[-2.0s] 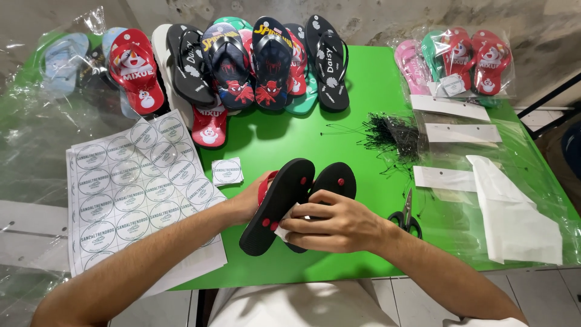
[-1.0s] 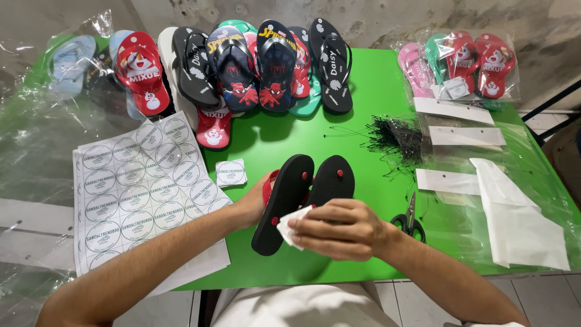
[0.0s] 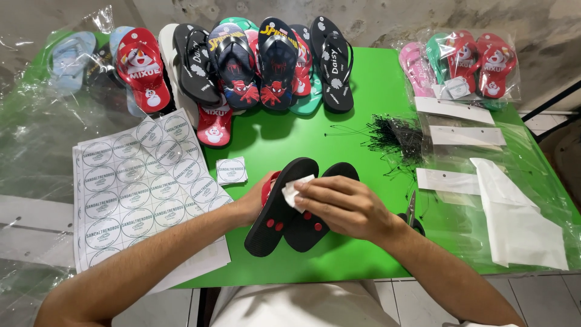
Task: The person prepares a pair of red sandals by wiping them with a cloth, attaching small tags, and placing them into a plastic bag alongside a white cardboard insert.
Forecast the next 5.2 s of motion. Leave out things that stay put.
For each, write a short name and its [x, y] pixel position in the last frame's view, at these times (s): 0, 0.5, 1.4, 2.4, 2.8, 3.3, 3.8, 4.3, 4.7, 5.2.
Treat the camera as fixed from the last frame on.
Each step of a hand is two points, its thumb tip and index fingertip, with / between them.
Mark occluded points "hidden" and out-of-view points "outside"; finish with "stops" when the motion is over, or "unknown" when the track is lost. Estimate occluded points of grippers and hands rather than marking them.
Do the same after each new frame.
red Mixue sandal (right foot): [280, 208] [277, 207] [277, 207] [280, 203] [287, 209] [306, 218] [317, 219] [321, 224] [333, 216] [326, 207]
red Mixue sandal (left foot): [318, 213] [318, 215] [315, 214] [321, 182] [316, 162] [280, 177] [282, 182] [285, 197] [293, 206] [291, 209]
small folded white wipe: [296, 193] [317, 171] [295, 198] [353, 153] [348, 165] [354, 164] stops
left hand: [292, 185]/[301, 185] [286, 178]/[294, 174] [292, 186]/[296, 187] [307, 194]/[305, 198] [305, 195]/[311, 173] [303, 188]/[311, 175] [294, 209]/[314, 176] [284, 186]/[299, 162] [279, 186]/[300, 168] [291, 187]/[308, 177]
right hand: [307, 205]/[296, 203] [330, 175]/[316, 177] [304, 205]/[300, 210] [365, 163]/[353, 158] [357, 178]/[347, 159] [331, 176]/[315, 158] [329, 192]/[312, 165] [319, 193]/[314, 177] [332, 191]/[327, 181] [331, 186]/[325, 174]

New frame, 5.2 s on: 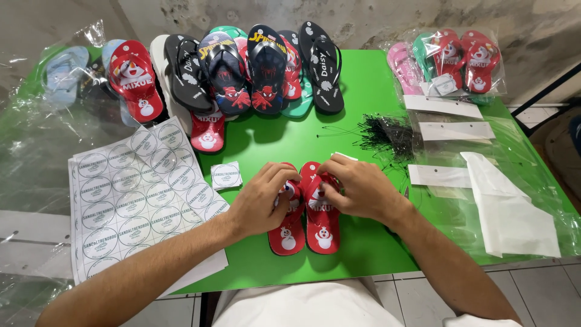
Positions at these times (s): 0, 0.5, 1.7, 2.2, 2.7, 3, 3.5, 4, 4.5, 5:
clear plastic bag with white header: [447, 116] [447, 116] [390, 109] [325, 145] [306, 134] [316, 136] [312, 135] [313, 125] [309, 120] [302, 122]
left hand: [286, 190]/[301, 179] [290, 194]/[303, 182] [292, 196]/[304, 182] [288, 189]/[287, 151] [287, 185]/[289, 161] [278, 174]/[266, 141] [271, 172]/[264, 129] [271, 162]/[248, 118] [274, 163]/[256, 124] [275, 162]/[259, 122]
right hand: [324, 187]/[319, 176] [377, 140]/[379, 126] [379, 117]/[393, 82] [363, 136]/[363, 133] [343, 142]/[345, 127] [372, 127]/[365, 125] [373, 127]/[373, 102] [349, 139]/[385, 96] [333, 169]/[374, 102] [328, 152]/[360, 102]

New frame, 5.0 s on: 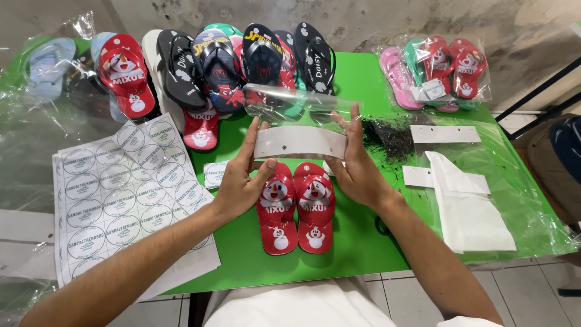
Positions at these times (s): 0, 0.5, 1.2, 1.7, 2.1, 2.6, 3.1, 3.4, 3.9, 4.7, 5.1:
red Mixue sandal (right foot): [314, 208] [314, 208] [314, 208] [314, 208] [314, 208] [314, 208] [314, 208] [318, 205] [331, 204] [324, 200] [323, 199]
red Mixue sandal (left foot): [277, 209] [277, 209] [277, 209] [277, 209] [277, 209] [277, 209] [277, 209] [275, 218] [305, 235] [297, 232] [293, 230]
clear plastic bag with white header: [300, 121] [295, 124] [278, 149] [278, 147] [280, 150] [276, 148] [273, 149] [273, 148] [263, 136] [276, 152] [277, 151]
clear plastic bag with white header: [455, 213] [455, 213] [455, 213] [453, 210] [452, 209] [450, 196] stops
large white cloth: [468, 208] [468, 208] [468, 208] [468, 208] [486, 217] [474, 195] [462, 192] stops
left hand: [271, 161]/[255, 120] [255, 150]/[262, 127] [247, 181]/[281, 132] [244, 184]/[286, 140] [249, 183]/[286, 142] [243, 183]/[282, 141] [250, 184]/[283, 142] [247, 185]/[283, 142] [237, 175]/[271, 131] [247, 193]/[285, 140] [250, 197]/[288, 145]
right hand: [325, 152]/[357, 103] [330, 151]/[351, 105] [316, 172]/[323, 146] [344, 189]/[342, 159] [401, 152]/[420, 172] [389, 173]/[394, 169] [302, 265]/[299, 224] [280, 255]/[290, 207] [316, 291]/[329, 222] [307, 276]/[313, 211] [302, 274]/[309, 212]

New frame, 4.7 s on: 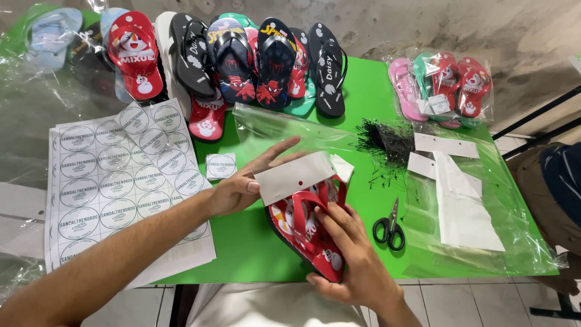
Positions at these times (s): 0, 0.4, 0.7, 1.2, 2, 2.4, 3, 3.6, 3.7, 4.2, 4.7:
red Mixue sandal (left foot): [305, 231] [300, 228] [298, 228] [300, 226] [301, 222] [301, 219] [300, 218] [301, 218] [301, 218] [301, 218] [296, 217]
clear plastic bag with white header: [290, 149] [291, 148] [293, 149] [294, 148] [297, 150] [298, 149] [297, 150] [298, 153] [297, 154] [295, 156] [286, 166]
left hand: [259, 187]/[298, 138] [262, 191]/[300, 143] [254, 184]/[300, 140] [248, 165]/[302, 144] [262, 189]/[303, 150] [254, 181]/[305, 153] [253, 184]/[306, 156] [274, 197]/[304, 156] [275, 201]/[305, 155] [279, 214]/[298, 147] [285, 236]/[302, 182]
right hand: [306, 276]/[320, 212] [301, 273]/[316, 212] [301, 271]/[314, 212] [303, 264]/[318, 208] [297, 259]/[303, 225] [295, 256]/[310, 207] [294, 254]/[311, 203] [298, 255]/[313, 204] [299, 254]/[313, 203] [295, 252]/[313, 206] [295, 256]/[304, 213]

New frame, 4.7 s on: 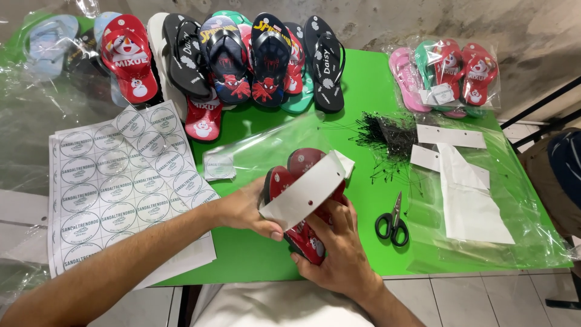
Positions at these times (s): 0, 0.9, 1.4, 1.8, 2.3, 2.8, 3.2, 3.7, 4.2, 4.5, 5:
red Mixue sandal (right foot): [325, 191] [318, 182] [318, 182] [319, 184] [321, 183] [318, 181] [311, 179] [308, 180] [306, 177] [308, 177] [307, 168]
red Mixue sandal (left foot): [294, 215] [279, 208] [281, 204] [280, 205] [282, 201] [279, 200] [274, 202] [267, 199] [264, 196] [264, 194] [259, 185]
clear plastic bag with white header: [281, 163] [277, 173] [280, 170] [282, 177] [285, 173] [281, 171] [273, 176] [275, 187] [272, 178] [273, 178] [276, 182]
left hand: [281, 235]/[298, 180] [271, 257]/[279, 244] [267, 216]/[299, 208] [267, 238]/[283, 230] [270, 235]/[289, 225] [268, 237]/[268, 234] [248, 234]/[297, 209] [262, 254]/[287, 238] [262, 263]/[281, 250] [262, 265]/[286, 250] [262, 285]/[278, 265]
right hand: [294, 254]/[301, 211] [288, 248]/[298, 200] [298, 258]/[299, 208] [297, 263]/[302, 215] [298, 260]/[311, 241] [301, 257]/[303, 221] [297, 261]/[297, 214] [296, 257]/[294, 197] [300, 260]/[293, 198] [297, 239]/[292, 189] [280, 226]/[285, 182]

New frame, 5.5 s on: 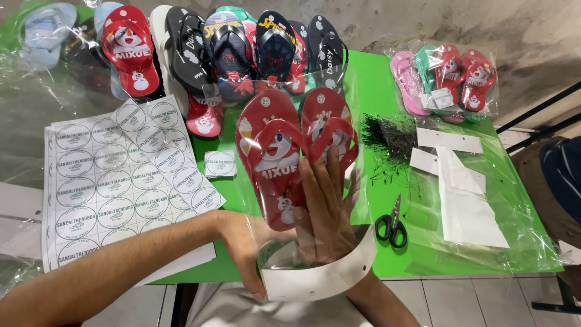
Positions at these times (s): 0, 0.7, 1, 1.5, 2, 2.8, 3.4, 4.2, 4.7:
red Mixue sandal (right foot): [326, 153] [314, 170] [314, 169] [325, 175] [330, 186] [325, 189] [321, 191] [318, 192] [315, 193]
red Mixue sandal (left foot): [273, 160] [265, 190] [264, 188] [284, 194] [293, 204] [289, 210] [288, 217] stops
clear plastic bag with white header: [295, 186] [295, 207] [294, 208] [313, 210] [324, 223] [322, 223] [321, 224] [319, 226] [316, 226]
left hand: [259, 298]/[310, 253] [273, 229]/[276, 234] [267, 233]/[270, 235] [284, 177]/[301, 175] [269, 144]/[287, 152] [273, 147]/[283, 154] [276, 153]/[275, 151] [275, 151]/[269, 149] [261, 159]/[282, 164]
right hand: [301, 209]/[303, 165] [296, 230]/[295, 188] [295, 226]/[293, 185] [318, 234]/[312, 193] [332, 230]/[317, 197] [328, 235]/[310, 203] [321, 240]/[308, 205] [318, 240]/[312, 204] [331, 251]/[308, 201]

